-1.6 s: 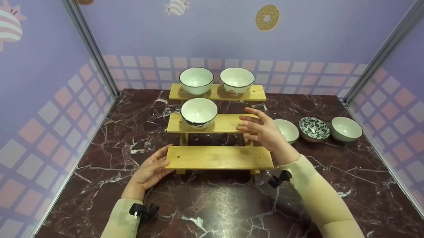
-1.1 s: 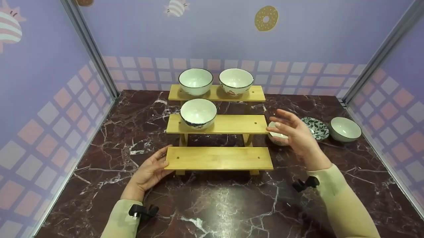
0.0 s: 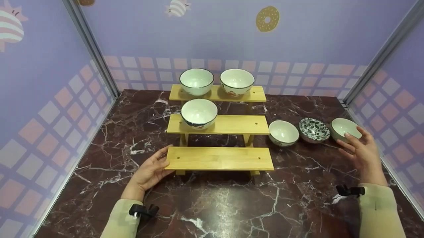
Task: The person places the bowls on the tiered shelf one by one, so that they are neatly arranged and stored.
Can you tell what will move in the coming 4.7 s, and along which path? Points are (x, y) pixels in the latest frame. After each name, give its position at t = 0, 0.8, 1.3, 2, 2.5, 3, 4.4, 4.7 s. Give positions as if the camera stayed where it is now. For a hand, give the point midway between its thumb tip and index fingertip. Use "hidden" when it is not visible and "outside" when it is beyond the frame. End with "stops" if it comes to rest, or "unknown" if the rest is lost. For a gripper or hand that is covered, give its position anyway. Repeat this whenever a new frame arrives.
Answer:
pale green bowl with dark rim: (345, 130) (345, 130) (346, 130) (346, 130) (349, 130) (351, 126) (325, 118) (312, 118)
right hand: (349, 126) (355, 130) (349, 128) (348, 129) (351, 129) (355, 126) (333, 116) (321, 115)

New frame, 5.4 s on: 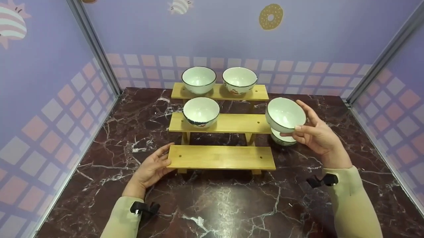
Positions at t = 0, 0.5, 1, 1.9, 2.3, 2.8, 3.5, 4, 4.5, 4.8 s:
pale green bowl with dark rim: (286, 115) (265, 113) (250, 114) (243, 114) stops
right hand: (293, 112) (272, 110) (257, 110) (250, 109) (249, 109) (251, 108) (261, 115) (279, 120) (307, 124) (321, 125)

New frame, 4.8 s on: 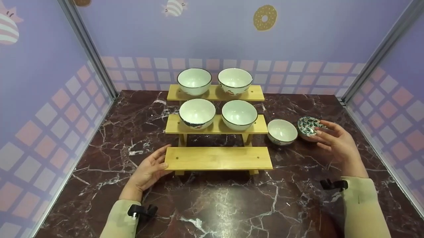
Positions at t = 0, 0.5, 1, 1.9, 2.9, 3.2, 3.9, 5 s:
leaf-patterned bowl: (311, 129) (311, 129) (311, 129) (312, 129) (318, 123) (320, 121) (319, 121) (293, 134)
right hand: (317, 124) (325, 127) (321, 127) (316, 127) (324, 122) (327, 120) (326, 119) (302, 131)

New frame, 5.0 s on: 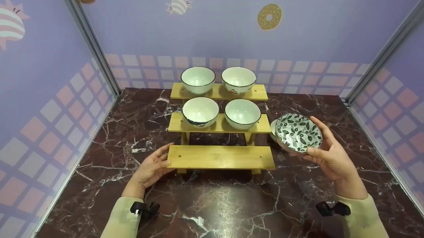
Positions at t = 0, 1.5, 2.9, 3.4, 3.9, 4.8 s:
leaf-patterned bowl: (298, 134) (238, 146) (202, 150) stops
right hand: (306, 131) (244, 141) (209, 144) (208, 144) (209, 144) (228, 147)

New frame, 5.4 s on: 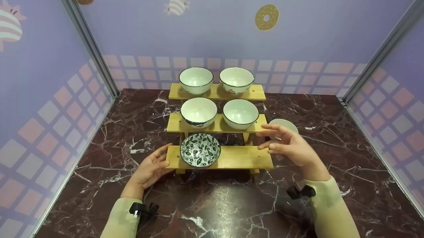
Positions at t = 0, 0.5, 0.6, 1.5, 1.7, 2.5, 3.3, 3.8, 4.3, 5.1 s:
cream bowl with pale rim: (284, 130) (284, 130) (284, 130) (284, 130) (284, 130) (283, 131) (284, 131) (288, 127) (291, 122) (282, 122)
right hand: (262, 134) (291, 115) (296, 113) (300, 123) (297, 126) (289, 129) (290, 129) (293, 126) (298, 120) (291, 120)

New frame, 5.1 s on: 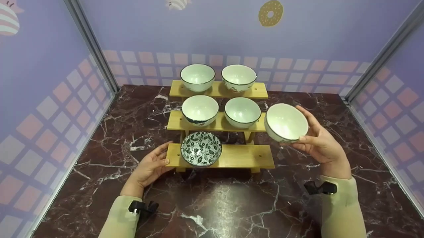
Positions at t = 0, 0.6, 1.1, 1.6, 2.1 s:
cream bowl with pale rim: (286, 123) (260, 141) (247, 149) (244, 149) hidden
right hand: (294, 120) (267, 135) (253, 143) (249, 144) unknown

